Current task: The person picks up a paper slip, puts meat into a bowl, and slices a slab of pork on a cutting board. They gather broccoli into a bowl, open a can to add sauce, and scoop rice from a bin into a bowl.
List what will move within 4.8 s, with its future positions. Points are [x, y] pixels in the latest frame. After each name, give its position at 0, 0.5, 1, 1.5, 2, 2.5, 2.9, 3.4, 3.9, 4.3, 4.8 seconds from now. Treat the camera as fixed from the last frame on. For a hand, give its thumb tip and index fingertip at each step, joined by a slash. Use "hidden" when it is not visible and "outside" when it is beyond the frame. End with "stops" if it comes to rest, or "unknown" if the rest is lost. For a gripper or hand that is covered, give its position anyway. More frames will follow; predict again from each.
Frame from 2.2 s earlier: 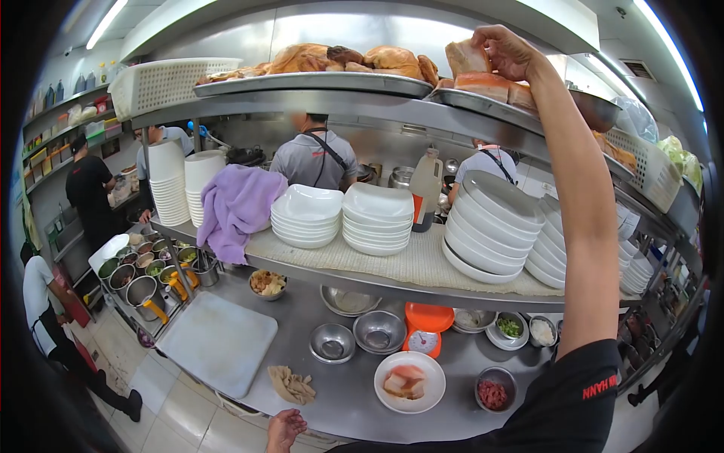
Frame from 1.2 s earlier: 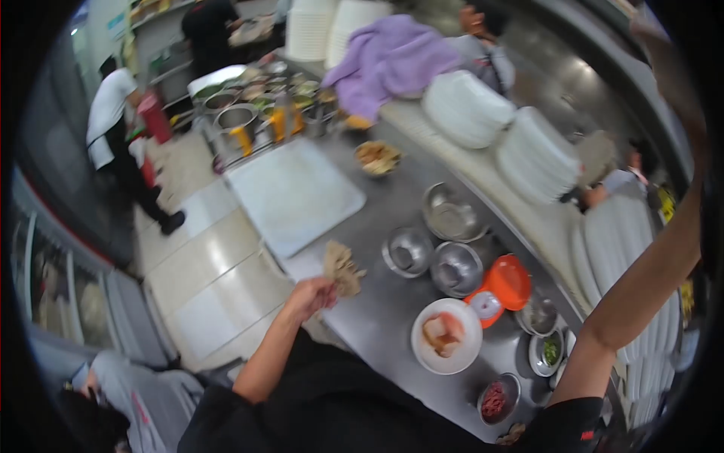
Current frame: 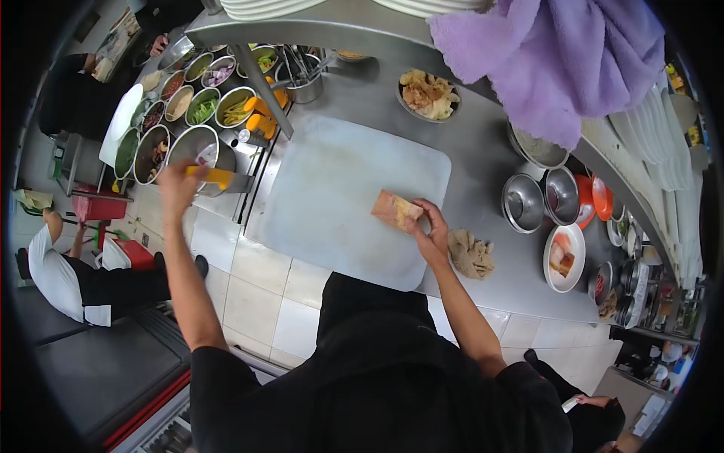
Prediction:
long yellow-handled knife: [217, 178] [287, 253] [377, 258] [384, 267] [398, 221] [403, 207] [393, 216] [376, 248] [384, 225] [375, 239] [381, 226]
left hand: [201, 166]/[195, 165] [252, 301]/[244, 297] [363, 302]/[346, 319] [370, 316]/[351, 334] [385, 254]/[370, 270] [390, 241]/[375, 258] [379, 254]/[362, 274] [358, 293]/[338, 320] [367, 255]/[351, 283] [360, 272]/[341, 302] [370, 253]/[356, 277]
right hand: [405, 220]/[415, 200] [407, 212]/[414, 203] [406, 212]/[415, 203] [407, 214]/[415, 203] [408, 213]/[414, 202] [408, 212]/[414, 201] [407, 208]/[418, 195] [397, 206]/[403, 194] stops

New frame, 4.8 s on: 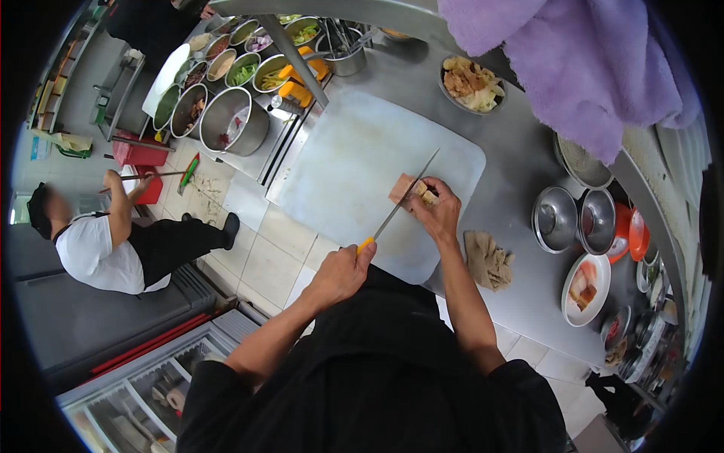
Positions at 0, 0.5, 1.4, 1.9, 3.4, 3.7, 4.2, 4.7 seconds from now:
slab of pork belly: [412, 193] [412, 191] [421, 197] [423, 197] [456, 194] [540, 261] [543, 387] [589, 396]
long yellow-handled knife: [394, 211] [401, 202] [400, 244] [420, 216] [246, 188] [277, 139] stops
steel mixing bowl: [596, 221] [596, 221] [596, 221] [596, 221] [596, 221] [596, 221] [596, 221] [576, 332]
left hand: [377, 236]/[360, 257] [384, 230]/[370, 247] [378, 288]/[351, 311] [404, 248]/[379, 268] [239, 186]/[230, 195] [401, 157]/[396, 154] [539, 200]/[531, 191] [567, 302]/[566, 303]
right hand: [416, 193]/[424, 180] [416, 191]/[425, 180] [439, 209]/[449, 199] [440, 210]/[449, 199] [449, 212]/[470, 169] [538, 268]/[565, 248] [541, 389]/[556, 377] [575, 402]/[601, 386]

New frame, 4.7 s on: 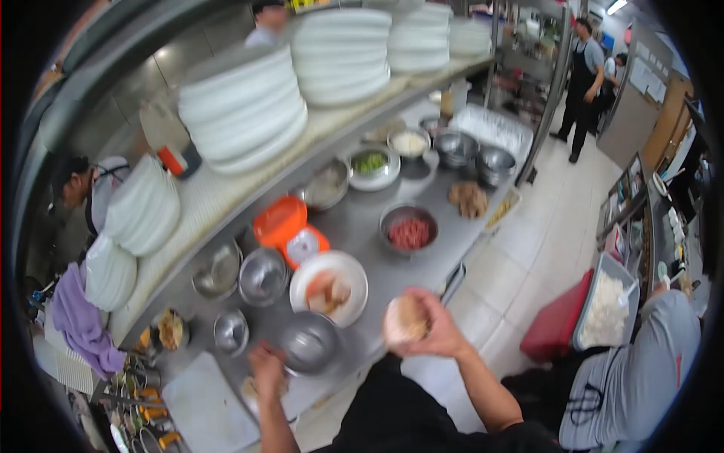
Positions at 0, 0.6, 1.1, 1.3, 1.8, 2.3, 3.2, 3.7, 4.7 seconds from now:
slab of pork belly: [405, 320] [381, 303] [389, 273] [389, 265] stops
steel mixing bowl: [308, 342] [381, 303] [389, 275] [389, 266] stops
left hand: [274, 348]/[272, 351] [365, 320]/[360, 317] [379, 294]/[375, 301] [373, 284]/[375, 291] [407, 304]/[403, 312] [401, 258]/[391, 260] [412, 236]/[409, 236] [592, 112]/[585, 45] [578, 94]/[583, 50]
right hand: [405, 344]/[408, 292] [419, 204]/[421, 190] [462, 196]/[463, 187] [461, 191]/[463, 188] [456, 191]/[455, 185] stops

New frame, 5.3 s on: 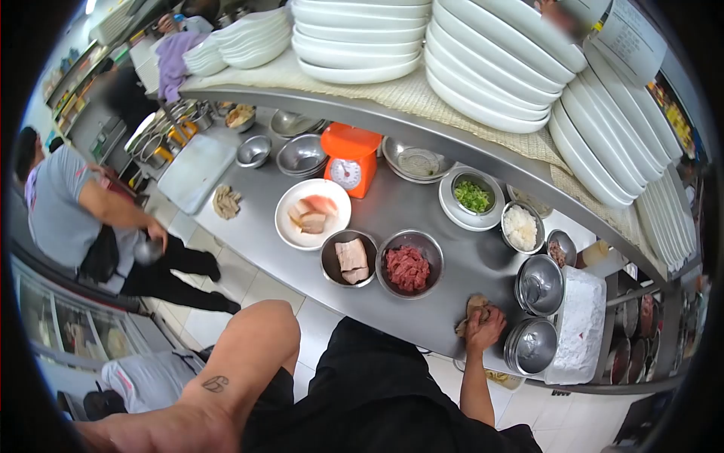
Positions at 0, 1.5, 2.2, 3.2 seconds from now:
right hand: [477, 309]/[487, 305] [475, 312]/[486, 308] [536, 241]/[547, 234] [564, 202]/[558, 200]

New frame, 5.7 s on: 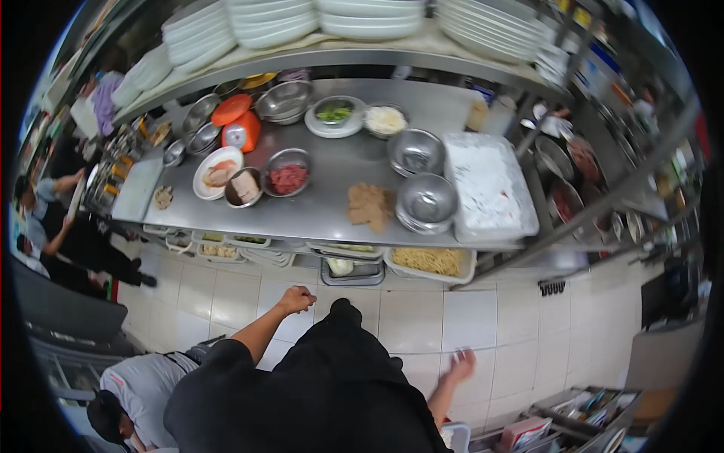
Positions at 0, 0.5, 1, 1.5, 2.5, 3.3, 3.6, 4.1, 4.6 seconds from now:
slab of pork belly: [244, 186] [244, 186] [247, 189] [256, 207] [263, 208] [240, 208] [166, 233] [131, 229] [104, 214]
steel mixing bowl: [243, 187] [243, 187] [246, 190] [255, 208] [263, 208] [239, 209] [165, 234] [131, 230] [104, 215]
steel bowl of red meat: [287, 173] [287, 173] [291, 179] [323, 192] [319, 190] [300, 187] [228, 183] [178, 182] [138, 183]
left hand: [315, 296]/[310, 298] [235, 214]/[236, 214] [244, 206]/[250, 206] [251, 230]/[253, 223] [261, 229]/[266, 224] [236, 229]/[241, 224] [170, 254]/[172, 248] [135, 246]/[139, 243] [107, 229]/[109, 228]
right hand: [466, 356]/[468, 352] [308, 207]/[325, 199] [294, 191]/[302, 192] [334, 210]/[335, 207] [331, 206]/[331, 208] [315, 201]/[316, 198] [244, 198]/[242, 194] [187, 191]/[190, 188] [145, 187]/[146, 187]

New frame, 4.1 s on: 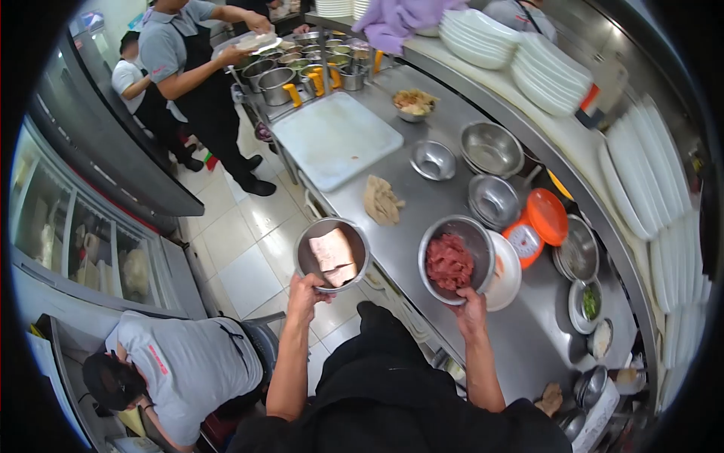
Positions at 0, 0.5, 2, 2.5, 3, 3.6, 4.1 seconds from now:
slab of pork belly: [333, 256] [271, 144] [278, 37] [289, 20] [299, 37] hidden hidden
steel mixing bowl: [331, 255] [269, 143] [274, 37] [287, 21] [299, 39] hidden hidden
steel bowl of red meat: [456, 259] [365, 157] [271, 49] [292, 29] [299, 44] hidden hidden
empty steel mixing bowl: [494, 200] [494, 200] [494, 200] hidden hidden [495, 202] [476, 180]
left hand: [319, 276]/[325, 269] [259, 168]/[263, 164] [262, 44]/[267, 43] [284, 29]/[283, 29] [298, 45]/[298, 46] [256, 41]/[261, 42] [262, 124]/[262, 129]
right hand: [461, 287]/[458, 274] [374, 175]/[372, 173] [277, 41]/[285, 45] [300, 81]/[305, 84] [321, 142]/[331, 144] [478, 209]/[492, 208] [484, 181]/[498, 181]

